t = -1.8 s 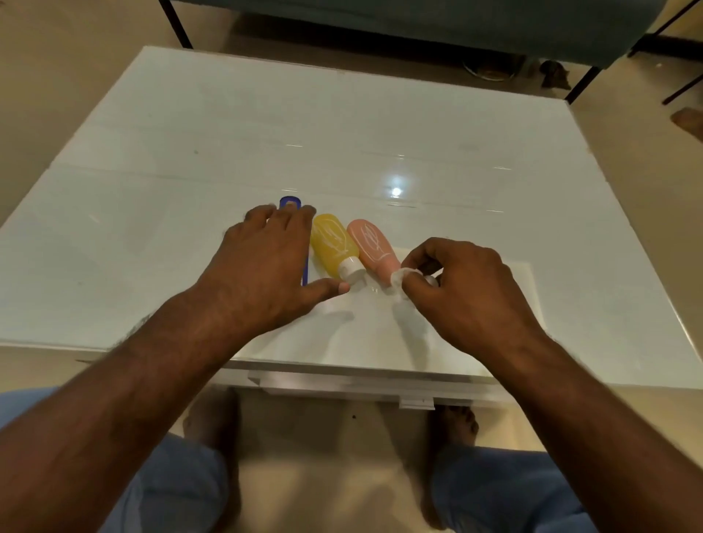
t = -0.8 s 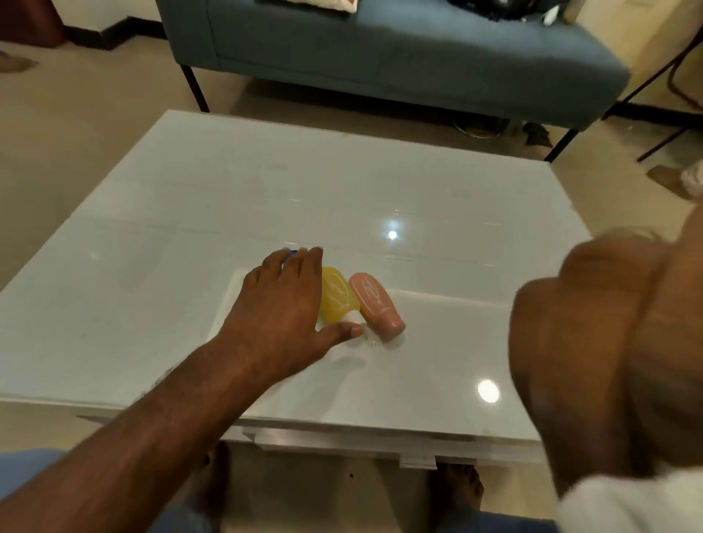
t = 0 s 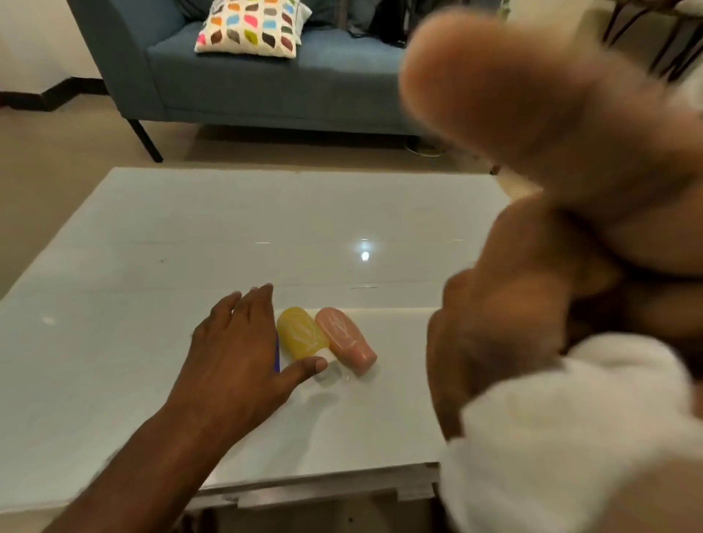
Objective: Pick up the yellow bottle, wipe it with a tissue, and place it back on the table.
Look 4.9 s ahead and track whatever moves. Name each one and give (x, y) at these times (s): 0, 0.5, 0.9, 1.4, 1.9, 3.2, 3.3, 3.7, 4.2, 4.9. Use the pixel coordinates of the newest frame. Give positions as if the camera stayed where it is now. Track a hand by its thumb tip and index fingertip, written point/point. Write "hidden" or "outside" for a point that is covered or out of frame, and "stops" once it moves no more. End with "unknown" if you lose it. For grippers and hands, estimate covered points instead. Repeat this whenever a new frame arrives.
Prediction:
yellow bottle with white cap: (304, 337) (304, 337) (307, 359) (352, 348) (345, 324) (320, 363) (326, 357) (324, 359) (318, 367) (323, 362)
white tissue: hidden (385, 404) (394, 371) (367, 306) (377, 298) (360, 332) (380, 322) (372, 321) (348, 347) (358, 326)
left hand: (311, 346)/(273, 306) (340, 381)/(304, 312) (335, 390)/(303, 308) (383, 406)/(348, 295) (357, 339)/(336, 283) (273, 300)/(336, 313) (276, 301)/(337, 307) (273, 300)/(336, 307) (273, 305)/(333, 310) (258, 305)/(334, 306)

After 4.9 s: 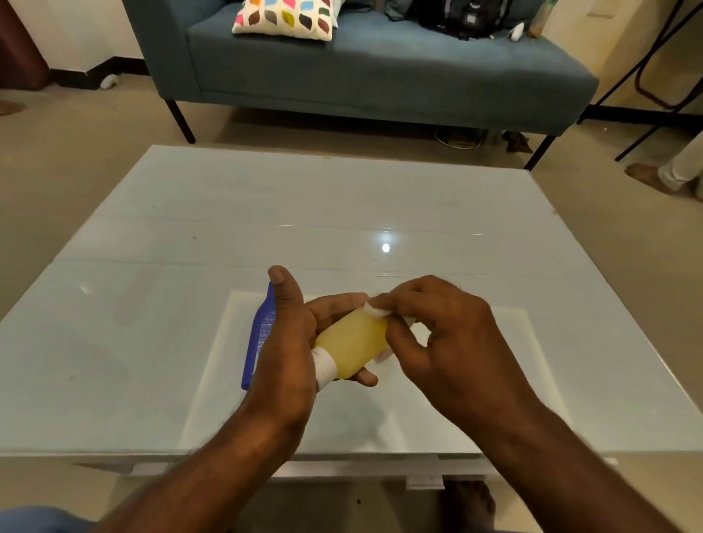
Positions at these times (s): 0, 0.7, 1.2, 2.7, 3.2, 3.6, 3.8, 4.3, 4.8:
yellow bottle with white cap: (349, 344) (328, 332) (322, 310) (349, 340) (350, 343) (357, 343) (340, 337) (349, 345) (344, 328)
white tissue: (384, 312) (341, 356) (325, 372) (387, 300) (383, 325) (401, 314) (362, 352) (379, 328) (367, 350)
left hand: (292, 283)/(361, 291) (258, 275)/(350, 300) (265, 272)/(344, 298) (340, 294)/(371, 347) (333, 294)/(372, 350) (339, 298)/(382, 360) (327, 296)/(362, 347) (334, 306)/(354, 342) (341, 309)/(357, 317)
right hand: (387, 321)/(374, 302) (338, 370)/(331, 353) (329, 382)/(318, 365) (383, 305)/(379, 289) (376, 334)/(373, 322) (392, 320)/(389, 310) (356, 359)/(349, 346) (372, 328)/(367, 318) (352, 347)/(351, 341)

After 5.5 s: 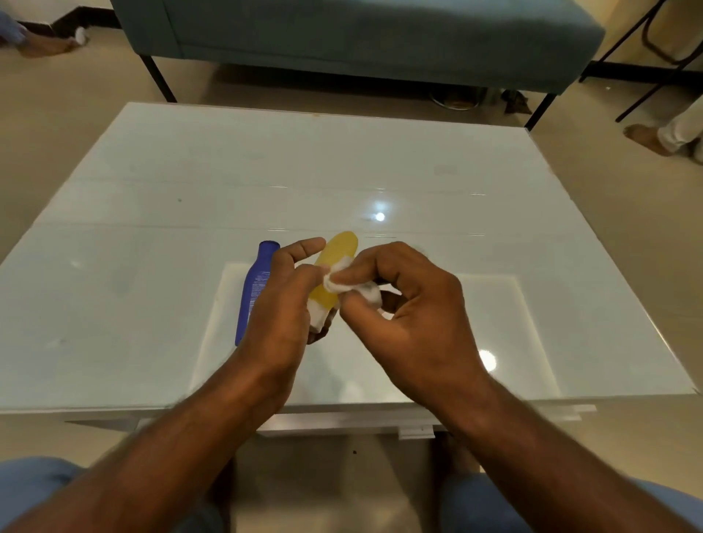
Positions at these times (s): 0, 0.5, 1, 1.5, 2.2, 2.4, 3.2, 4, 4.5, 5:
yellow bottle with white cap: (330, 277) (344, 283) (347, 292) (333, 286) (352, 287) (348, 289) (326, 264) (346, 292) (331, 278) (338, 269)
white tissue: (354, 286) (377, 272) (385, 266) (373, 280) (392, 260) (377, 270) (357, 298) (373, 266) (349, 285) (341, 296)
left hand: (323, 271)/(325, 241) (328, 255)/(336, 246) (329, 248)/(344, 272) (316, 255)/(345, 287) (322, 254)/(332, 279) (327, 256)/(338, 277) (296, 235)/(324, 278) (328, 248)/(365, 289) (312, 242)/(355, 289) (322, 252)/(358, 297)
right hand: (346, 291)/(342, 282) (363, 272)/(364, 268) (377, 263)/(369, 256) (366, 283)/(360, 274) (384, 259)/(376, 252) (376, 272)/(367, 263) (352, 298)/(346, 299) (374, 269)/(357, 258) (356, 289)/(350, 280) (344, 293)/(336, 288)

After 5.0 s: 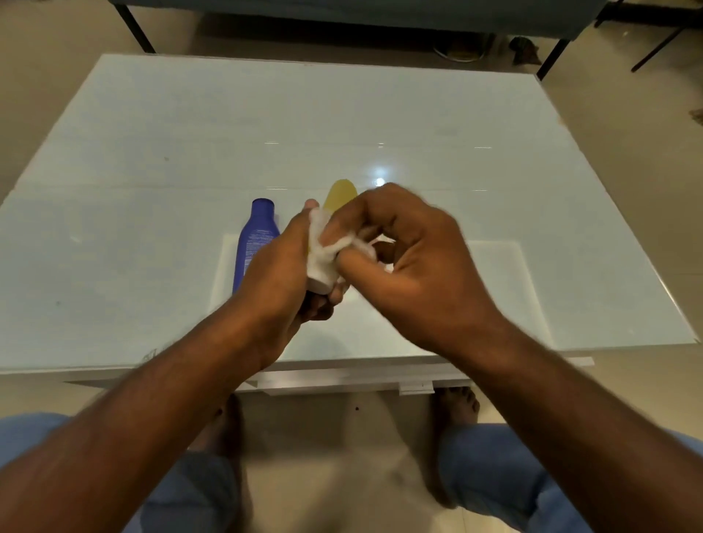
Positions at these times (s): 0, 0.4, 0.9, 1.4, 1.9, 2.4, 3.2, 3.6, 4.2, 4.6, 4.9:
yellow bottle with white cap: (333, 220) (329, 226) (350, 250) (337, 232) (324, 227) (354, 247) (352, 238) (350, 231) (350, 246) (348, 246) (343, 238)
white tissue: (336, 246) (348, 245) (380, 207) (377, 220) (347, 249) (383, 221) (383, 224) (381, 216) (369, 205) (376, 209) (390, 203)
left hand: (315, 201)/(354, 248) (317, 202)/(351, 247) (330, 220)/(351, 254) (322, 202)/(353, 245) (311, 198)/(350, 240) (329, 211)/(350, 249) (329, 193)/(367, 251) (323, 193)/(359, 247) (331, 205)/(348, 246) (327, 207)/(340, 237) (321, 207)/(343, 244)
right hand: (339, 243)/(331, 238) (349, 240)/(341, 238) (381, 200)/(375, 201) (370, 214)/(366, 216) (347, 243)/(340, 243) (386, 201)/(380, 214) (376, 202)/(369, 213) (383, 210)/(389, 189) (376, 214)/(370, 191) (377, 218)/(375, 207) (391, 208)/(385, 198)

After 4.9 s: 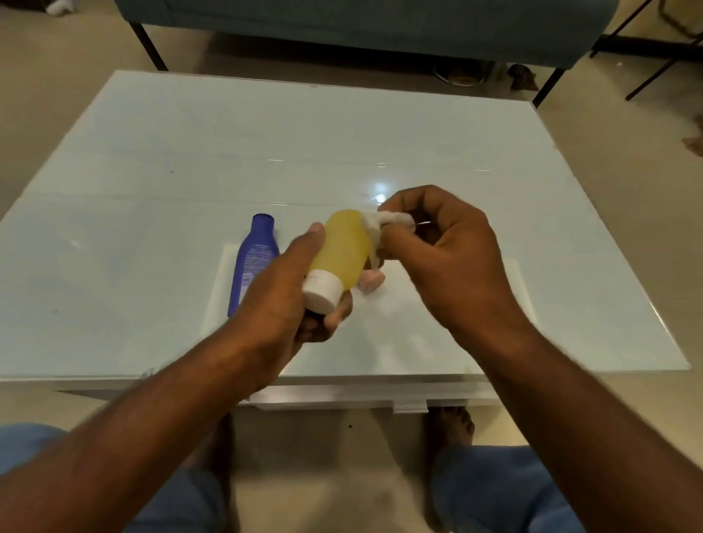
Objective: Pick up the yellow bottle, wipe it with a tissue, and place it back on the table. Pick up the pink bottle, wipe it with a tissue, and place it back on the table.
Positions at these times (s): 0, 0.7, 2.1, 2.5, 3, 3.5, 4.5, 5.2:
yellow bottle with white cap: (339, 256) (303, 232) (320, 269) (325, 265) (326, 252) (327, 240) stops
pink bottle: (370, 278) (370, 278) (370, 278) (370, 278) (370, 278) (382, 272) (382, 265) (364, 215)
white tissue: (386, 224) (385, 213) (418, 256) (418, 264) (418, 275) (422, 267) (431, 249) (459, 196)
left hand: (319, 226)/(339, 262) (283, 203)/(335, 239) (342, 302)/(317, 237) (355, 297)/(321, 232) (387, 291)/(346, 201) (401, 306)/(368, 216) (402, 335)/(370, 200) (362, 259)/(356, 261)
right hand: (386, 229)/(381, 219) (384, 217)/(390, 213) (403, 259)/(403, 261) (399, 266)/(399, 261) (391, 274)/(393, 249) (419, 279)/(416, 253) (403, 236)/(407, 230) (448, 188)/(442, 184)

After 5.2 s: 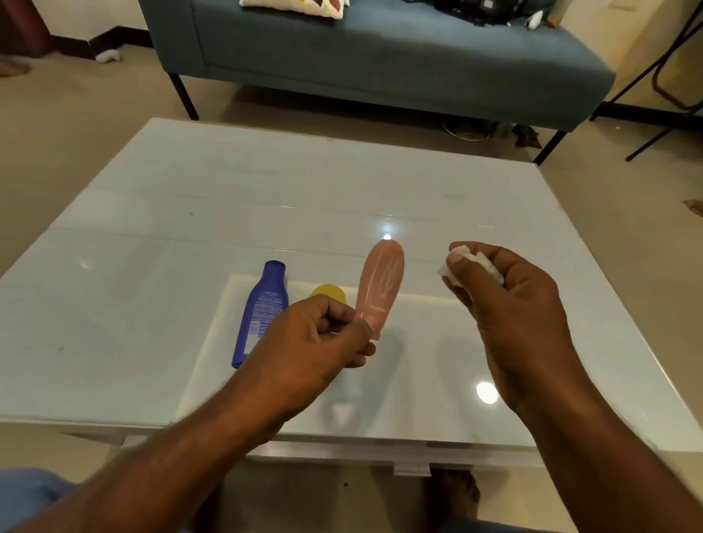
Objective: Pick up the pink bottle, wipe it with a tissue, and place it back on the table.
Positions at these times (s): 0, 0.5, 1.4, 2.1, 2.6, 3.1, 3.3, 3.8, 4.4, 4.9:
pink bottle: (379, 288) (397, 291) (386, 286) (395, 284) (386, 295) (396, 285) (391, 273) (380, 269) (376, 288) (357, 296)
white tissue: (470, 265) (454, 268) (447, 280) (376, 327) (405, 291) (457, 272) (371, 291) (369, 285) (442, 269) (348, 302)
left hand: (371, 320)/(365, 319) (359, 299)/(361, 297) (341, 288)/(352, 302) (345, 290)/(354, 314) (369, 310)/(363, 299) (376, 314)/(355, 303) (368, 305)/(363, 298) (330, 280)/(349, 314) (332, 277)/(341, 336) (309, 293)/(326, 341)
right hand: (459, 256)/(454, 252) (443, 269)/(443, 253) (432, 280)/(430, 267) (372, 332)/(366, 321) (411, 292)/(398, 276) (447, 273)/(442, 251) (388, 307)/(377, 281) (387, 308)/(374, 286) (426, 272)/(420, 249) (378, 338)/(355, 275)

